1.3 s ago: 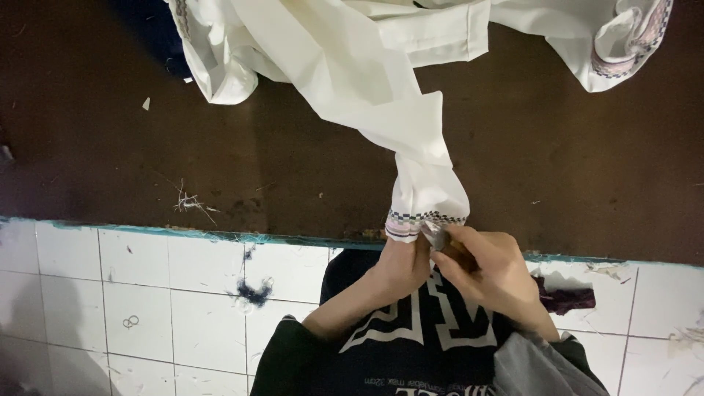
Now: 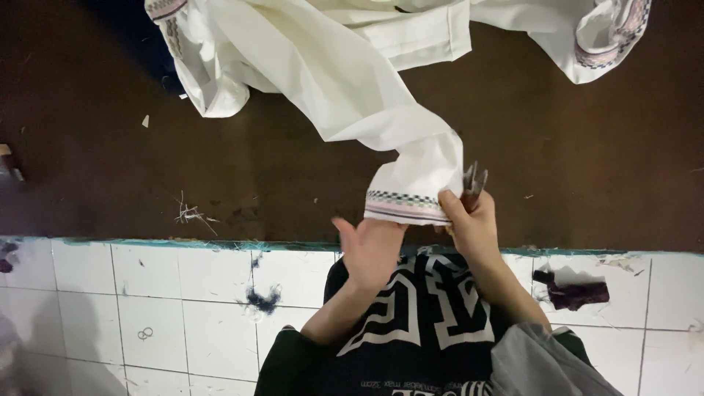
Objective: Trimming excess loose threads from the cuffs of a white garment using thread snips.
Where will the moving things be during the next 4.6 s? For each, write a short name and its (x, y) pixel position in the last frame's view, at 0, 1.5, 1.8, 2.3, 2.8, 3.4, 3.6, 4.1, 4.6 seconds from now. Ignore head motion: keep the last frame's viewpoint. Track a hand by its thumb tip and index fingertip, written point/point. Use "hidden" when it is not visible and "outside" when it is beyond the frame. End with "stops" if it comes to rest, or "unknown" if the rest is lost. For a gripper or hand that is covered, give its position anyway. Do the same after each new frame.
metal thread snips: (472, 189) (513, 218) (485, 240) (473, 240) (502, 227) (465, 240) (470, 229) (465, 240) (491, 227)
left hand: (353, 203)/(387, 174) (405, 201)/(410, 173) (403, 205)/(402, 171) (415, 221)/(396, 175) (425, 222)/(406, 176) stops
right hand: (439, 190)/(443, 201) (490, 223)/(503, 203) (465, 250)/(479, 230) (457, 252)/(471, 232) (485, 237)/(484, 223) (451, 251)/(469, 235) (456, 245)/(469, 232) (454, 250)/(471, 237) (469, 243)/(482, 230)

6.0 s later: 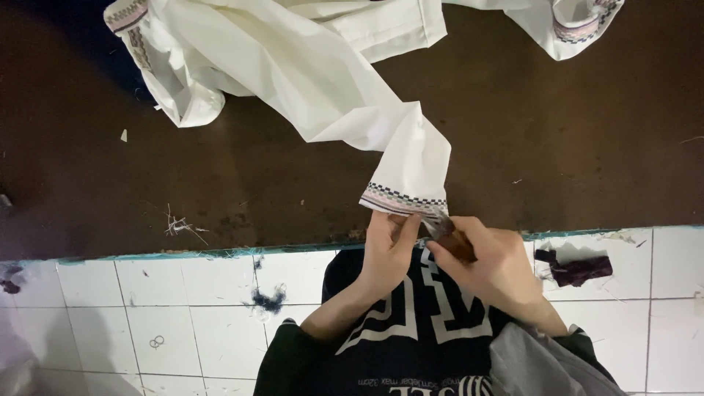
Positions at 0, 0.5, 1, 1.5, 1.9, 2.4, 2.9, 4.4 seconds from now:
white garment with embroidered trim: (313, 61) (314, 62) (312, 61) (313, 63) (309, 55) (310, 52) (311, 41) (310, 41)
metal thread snips: (448, 234) (441, 227) (498, 214) (442, 231) (450, 220) (494, 229) (461, 219) hidden
left hand: (413, 220)/(397, 177) (408, 219)/(396, 177) (412, 222)/(400, 180) (409, 227)/(403, 190) (411, 227)/(409, 186) (410, 230)/(402, 186) (403, 220)/(394, 177) (306, 191)/(314, 178)
right hand: (433, 245)/(451, 226) (427, 237)/(445, 224) (474, 230)/(482, 207) (426, 240)/(444, 224) (438, 234)/(447, 215) (461, 223)/(482, 198) (436, 226)/(428, 228) (683, 225)/(670, 217)

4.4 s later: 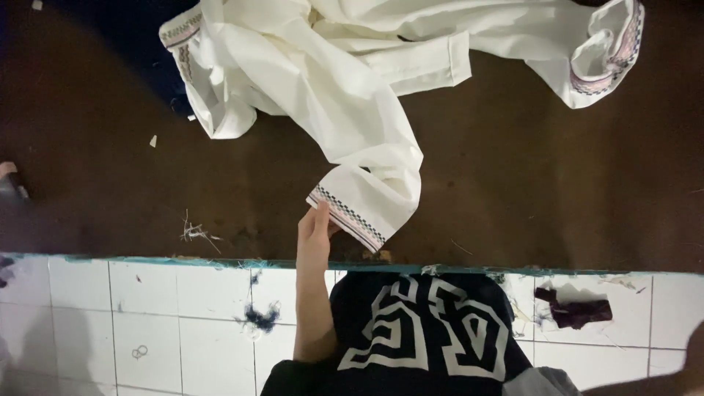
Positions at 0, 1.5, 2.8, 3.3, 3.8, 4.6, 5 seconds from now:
white garment with embroidered trim: (341, 75) (349, 63) (349, 79) (344, 86) (344, 86) (349, 86) (350, 87)
metal thread snips: hidden (679, 140) (501, 209) (521, 216) (529, 222) (533, 243) (521, 288)
left hand: (322, 213)/(330, 200) (367, 209)/(365, 202) (440, 200)/(453, 191) (451, 233)/(438, 190) (430, 211)/(426, 205) (450, 225)/(444, 217) (448, 224)/(439, 221)
right hand: (687, 275)/(673, 267) (648, 121)/(684, 91) (478, 198)/(488, 179) (498, 205)/(488, 205) (500, 209)/(492, 205) (507, 228)/(508, 215) (481, 273)/(490, 261)

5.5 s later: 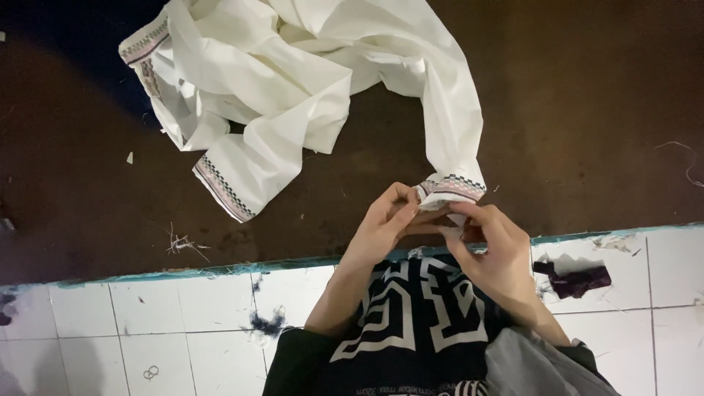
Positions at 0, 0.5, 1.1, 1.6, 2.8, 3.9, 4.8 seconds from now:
metal thread snips: (470, 229) (441, 225) (479, 257) (456, 230) (450, 227) (471, 224) (476, 235)
left hand: (419, 201)/(421, 204) (424, 211)/(425, 207) (429, 206)/(422, 194) (435, 211)/(436, 203) (429, 214)/(431, 204) (429, 204)/(421, 201) (415, 192)/(419, 199)
right hand: (447, 226)/(453, 204) (447, 208)/(438, 204) (456, 250)/(459, 252) (453, 207)/(448, 205) (457, 213)/(445, 205) (452, 214)/(453, 188) (449, 228)/(459, 210)

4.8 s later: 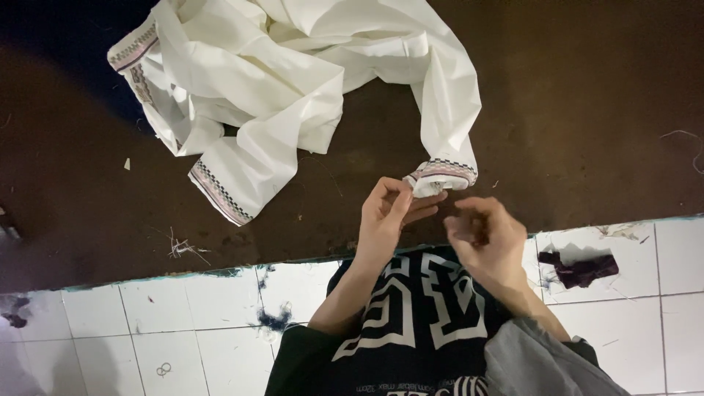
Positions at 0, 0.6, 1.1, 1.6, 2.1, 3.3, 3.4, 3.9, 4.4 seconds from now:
metal thread snips: (475, 231) (452, 235) (440, 231) (429, 231) (429, 237) (507, 202) (498, 203) (469, 211) (444, 212)
left hand: (411, 190)/(416, 197) (416, 189)/(418, 196) (410, 200)/(409, 200) (405, 208)/(408, 209) (403, 216)/(404, 219) (256, 291)/(224, 289) (266, 264)/(244, 253) (426, 209)/(419, 189) (397, 212)/(401, 210)
right hand: (448, 225)/(458, 206) (448, 236)/(442, 255) (430, 219)/(433, 241) (416, 220)/(430, 247) (416, 232)/(428, 247) (478, 203)/(480, 196) (470, 201)/(475, 190) (436, 203)/(456, 176) (422, 201)/(432, 187)

